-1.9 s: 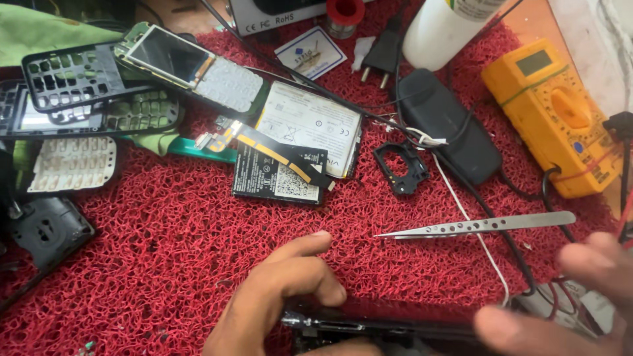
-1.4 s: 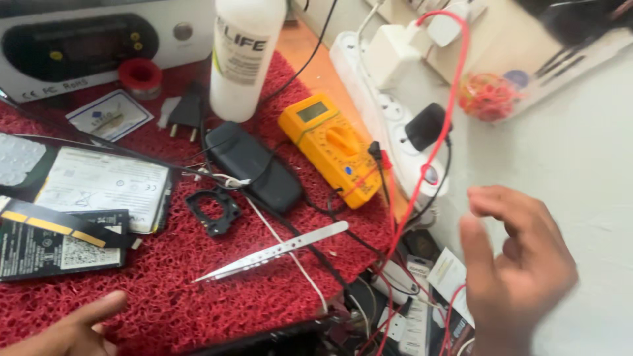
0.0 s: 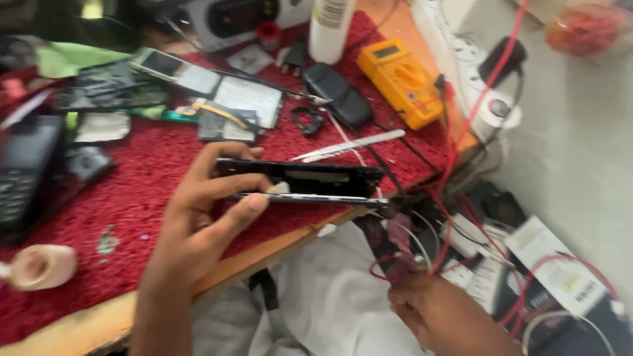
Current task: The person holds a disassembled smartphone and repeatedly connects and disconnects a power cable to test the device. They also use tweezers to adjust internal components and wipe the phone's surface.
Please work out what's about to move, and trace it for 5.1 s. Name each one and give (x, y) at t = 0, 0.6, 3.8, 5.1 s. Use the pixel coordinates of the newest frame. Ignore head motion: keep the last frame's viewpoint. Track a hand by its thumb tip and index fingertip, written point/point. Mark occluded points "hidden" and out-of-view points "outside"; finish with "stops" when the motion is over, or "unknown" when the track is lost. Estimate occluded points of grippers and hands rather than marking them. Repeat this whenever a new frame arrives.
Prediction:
opened black smartphone: (302, 182) (263, 176) (318, 228) (326, 162)
red charging cable: (442, 193) (424, 190) (439, 180) (434, 170)
left hand: (262, 204)/(267, 191) (227, 190)/(225, 177) (261, 249)/(270, 234) (306, 161)/(314, 151)
right hand: (403, 315)/(393, 300) (399, 283)/(393, 283) (411, 268)/(408, 223) (358, 169)/(329, 118)

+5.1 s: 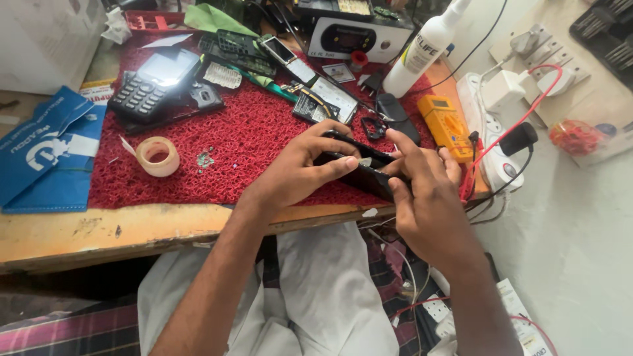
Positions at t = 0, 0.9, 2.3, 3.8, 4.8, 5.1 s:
opened black smartphone: (370, 170) (375, 169) (371, 181) (359, 177) (361, 167) (361, 164)
left hand: (354, 164)/(359, 160) (356, 159)/(361, 157) (338, 167)/(341, 167) (339, 179)/(343, 174) (346, 173)/(350, 170) (349, 170)/(354, 166)
right hand: (394, 183)/(389, 136) (401, 184)/(409, 141) (390, 311)/(394, 287) (355, 200)/(357, 173) (365, 188)/(360, 170) (369, 185)/(362, 169)

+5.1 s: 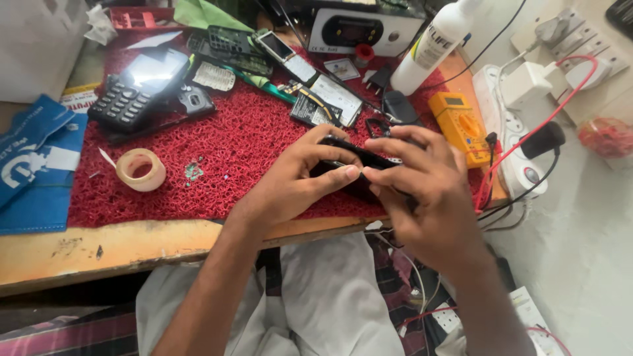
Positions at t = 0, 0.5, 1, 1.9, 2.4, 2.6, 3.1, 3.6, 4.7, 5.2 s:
opened black smartphone: (366, 168) (369, 171) (374, 175) (367, 176) (353, 168) (350, 164) (357, 166) (376, 177) (368, 179) (372, 181)
red charging cable: (483, 188) (483, 188) (483, 188) (494, 229) (495, 212) stops
left hand: (354, 175)/(359, 169) (357, 172)/(363, 166) (357, 172)/(362, 165) (328, 166)/(336, 168) (331, 169)/(339, 169) (335, 171)/(342, 170) (342, 169)/(348, 168) (344, 166)/(348, 164) (334, 167)/(340, 168) (335, 171)/(341, 172)
right hand: (375, 191)/(367, 174) (373, 196)/(375, 175) (381, 215)/(375, 173) (430, 217)/(441, 190) (355, 188)/(351, 170) (360, 191)/(354, 172) (366, 187)/(355, 169) (448, 251)/(452, 232) (504, 184)/(518, 170) (507, 193)/(533, 163)

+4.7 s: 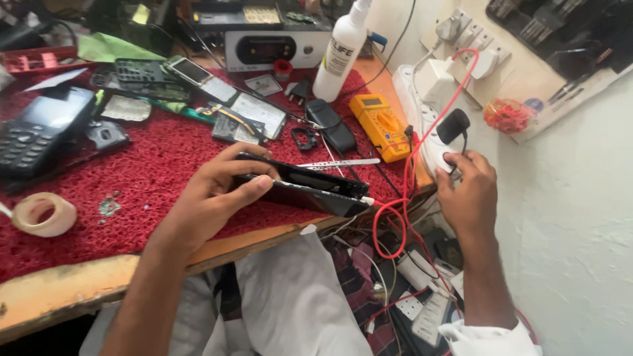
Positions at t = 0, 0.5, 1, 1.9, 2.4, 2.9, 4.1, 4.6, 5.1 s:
right hand: (438, 172)/(447, 157) (443, 180)/(457, 150) (427, 262)/(427, 257) (279, 333)/(283, 328) (278, 333)/(282, 328) (279, 333)/(283, 328) (283, 330)/(287, 325) (281, 331)/(286, 327) (280, 334)/(285, 331)

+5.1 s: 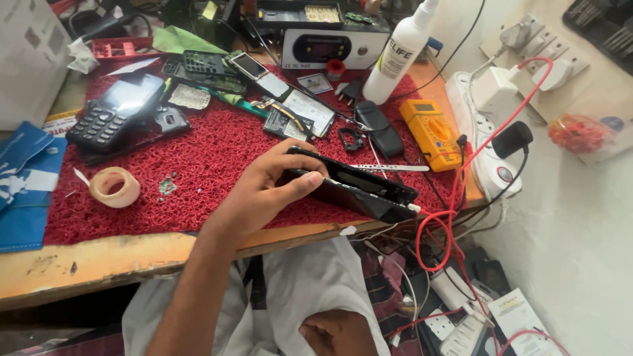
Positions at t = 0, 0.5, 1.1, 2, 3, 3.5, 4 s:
opened black smartphone: (353, 188) (354, 189) (342, 239) (337, 276) (339, 284) (340, 279) (355, 240)
left hand: (319, 180)/(326, 179) (320, 180)/(326, 179) (312, 248)/(315, 236) (305, 256)/(303, 234) (308, 251)/(308, 233) (312, 246)/(299, 234) (329, 263)/(327, 232)
right hand: (304, 332)/(308, 329) (313, 317)/(315, 310) (351, 270)/(360, 232) (398, 316)/(388, 298) (411, 319)/(404, 298) (410, 318)/(395, 288) (359, 271)/(346, 246)

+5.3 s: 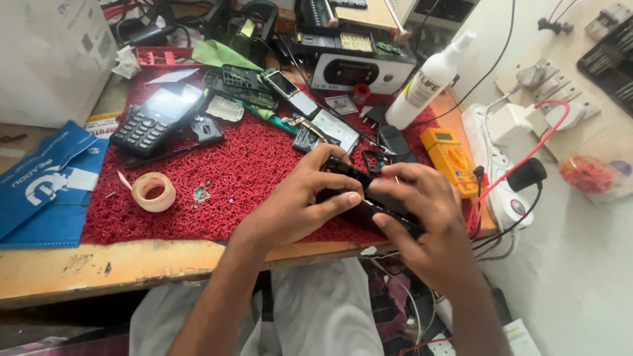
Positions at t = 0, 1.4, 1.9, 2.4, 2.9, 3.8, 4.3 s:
left hand: (356, 201)/(360, 190) (357, 206)/(359, 194) (357, 200)/(360, 189) (358, 200)/(361, 189) (354, 200)/(356, 193) (342, 203)/(344, 197) (347, 203)/(348, 198)
right hand: (377, 218)/(381, 183) (380, 220)/(373, 203) (379, 214)/(371, 199) (380, 212)/(372, 200) (377, 213)/(370, 200) (510, 216)/(518, 205) (500, 218)/(514, 206)

